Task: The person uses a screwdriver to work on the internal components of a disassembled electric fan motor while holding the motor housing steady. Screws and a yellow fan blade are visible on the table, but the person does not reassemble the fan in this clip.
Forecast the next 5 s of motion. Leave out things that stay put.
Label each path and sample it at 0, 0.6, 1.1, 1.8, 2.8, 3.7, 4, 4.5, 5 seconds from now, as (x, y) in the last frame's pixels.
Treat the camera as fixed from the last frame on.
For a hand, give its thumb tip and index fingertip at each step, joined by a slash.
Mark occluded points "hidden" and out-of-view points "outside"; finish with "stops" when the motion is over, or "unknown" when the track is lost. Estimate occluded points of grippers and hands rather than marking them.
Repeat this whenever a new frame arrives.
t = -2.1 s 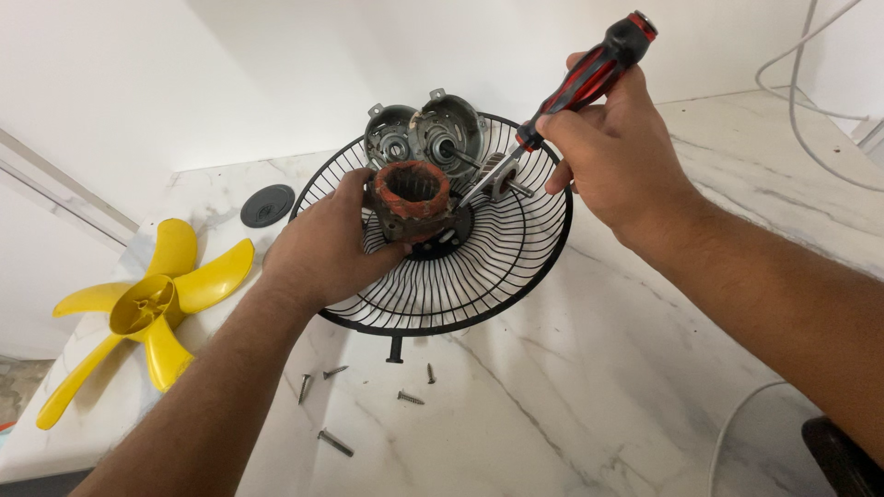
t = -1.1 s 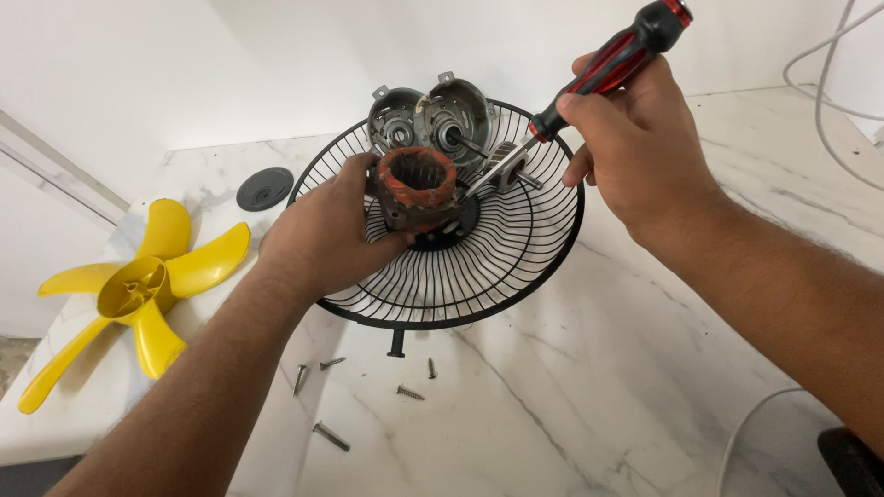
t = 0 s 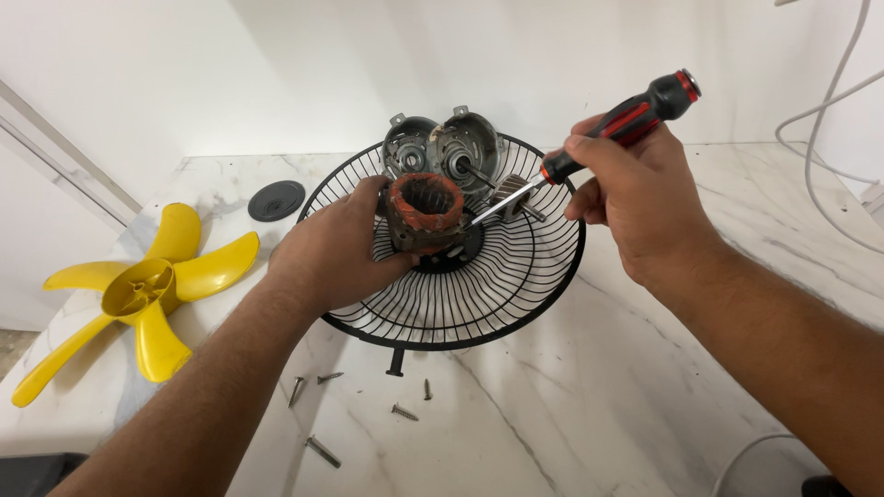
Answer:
red and black screwdriver: (591, 142) (598, 146) (592, 141) (591, 134) (590, 135) (591, 141) (589, 139) (576, 132) (583, 125)
right hand: (583, 141)/(583, 138) (567, 140)/(583, 170) (573, 153)/(570, 130) (564, 139)/(578, 136) (577, 143)/(590, 122) (579, 138)/(601, 119) (573, 133)/(596, 141) (584, 130)/(577, 119) (590, 117)/(581, 107)

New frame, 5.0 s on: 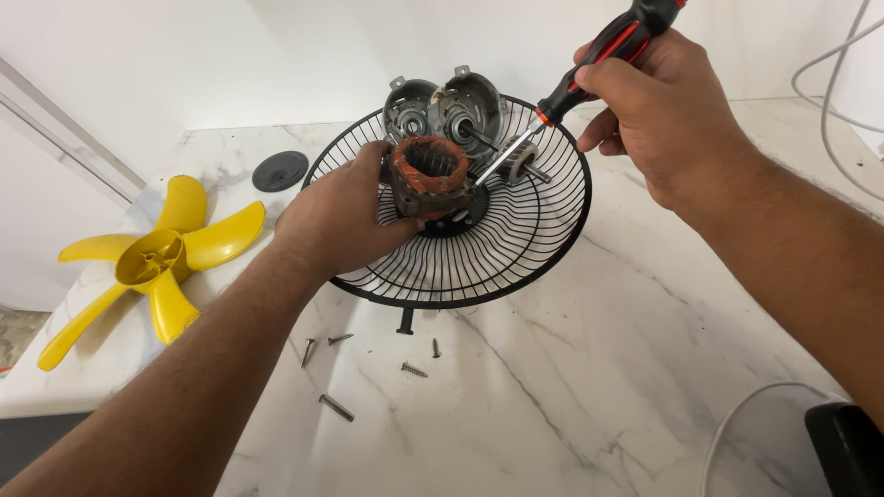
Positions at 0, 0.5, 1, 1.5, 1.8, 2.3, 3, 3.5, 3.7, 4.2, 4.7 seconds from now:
red and black screwdriver: (583, 81) (582, 95) (591, 107) (585, 104) (596, 105) (597, 110) (592, 102) (598, 107) (592, 104) stops
right hand: (589, 72)/(581, 64) (608, 86)/(593, 89) (602, 98)/(593, 105) (606, 85)/(600, 95) (616, 87)/(605, 89) (601, 98)/(597, 115) (599, 98)/(609, 91) (600, 91)/(606, 106) (603, 94)/(609, 77) (593, 90)/(622, 91) (607, 94)/(621, 75)

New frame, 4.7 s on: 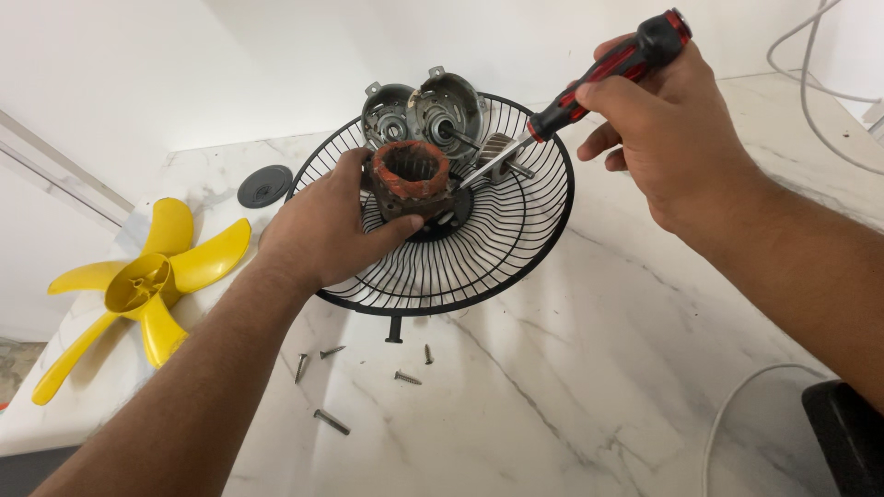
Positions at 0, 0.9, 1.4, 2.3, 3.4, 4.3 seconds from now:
right hand: (591, 89)/(604, 67) (588, 91)/(607, 51) (589, 86)/(607, 50) (575, 87)/(612, 59) (580, 95)/(600, 63) (588, 91)/(595, 79)

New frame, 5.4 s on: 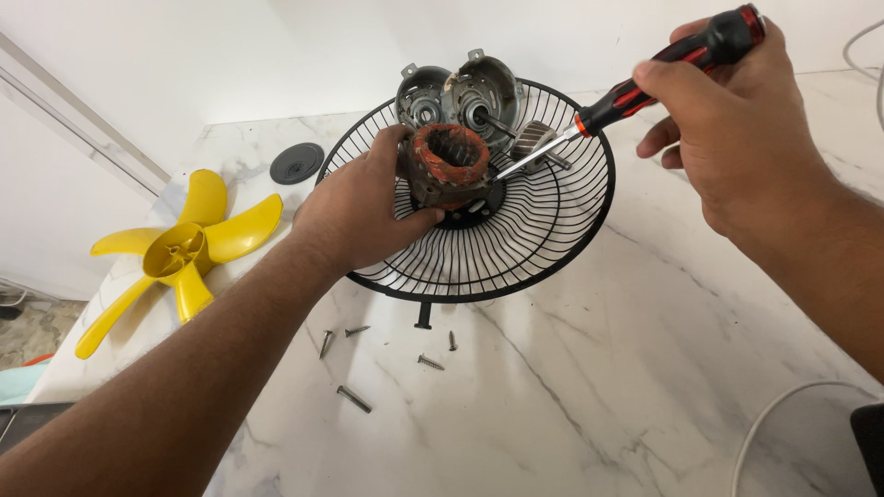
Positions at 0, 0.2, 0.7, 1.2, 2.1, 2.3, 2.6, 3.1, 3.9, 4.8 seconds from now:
right hand: (652, 72)/(690, 44) (654, 82)/(683, 26) (642, 79)/(687, 43) (644, 73)/(691, 43) (646, 57)/(656, 71) (669, 68)/(680, 54) (672, 54)/(685, 63) (658, 75)/(675, 51) (646, 55)/(682, 50) (652, 58)/(677, 46)

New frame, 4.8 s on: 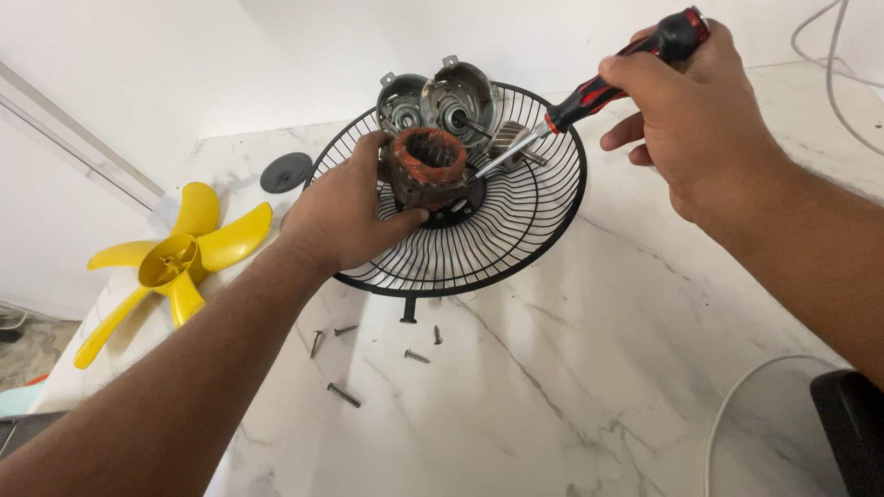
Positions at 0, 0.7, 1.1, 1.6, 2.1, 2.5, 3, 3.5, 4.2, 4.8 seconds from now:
right hand: (614, 67)/(638, 55) (594, 62)/(622, 44) (600, 74)/(618, 69) (608, 79)/(633, 51) (593, 65)/(617, 59) (606, 87)/(611, 68) (604, 78)/(633, 55) (618, 109)/(647, 54) (604, 91)/(632, 50) (607, 82)/(626, 65)

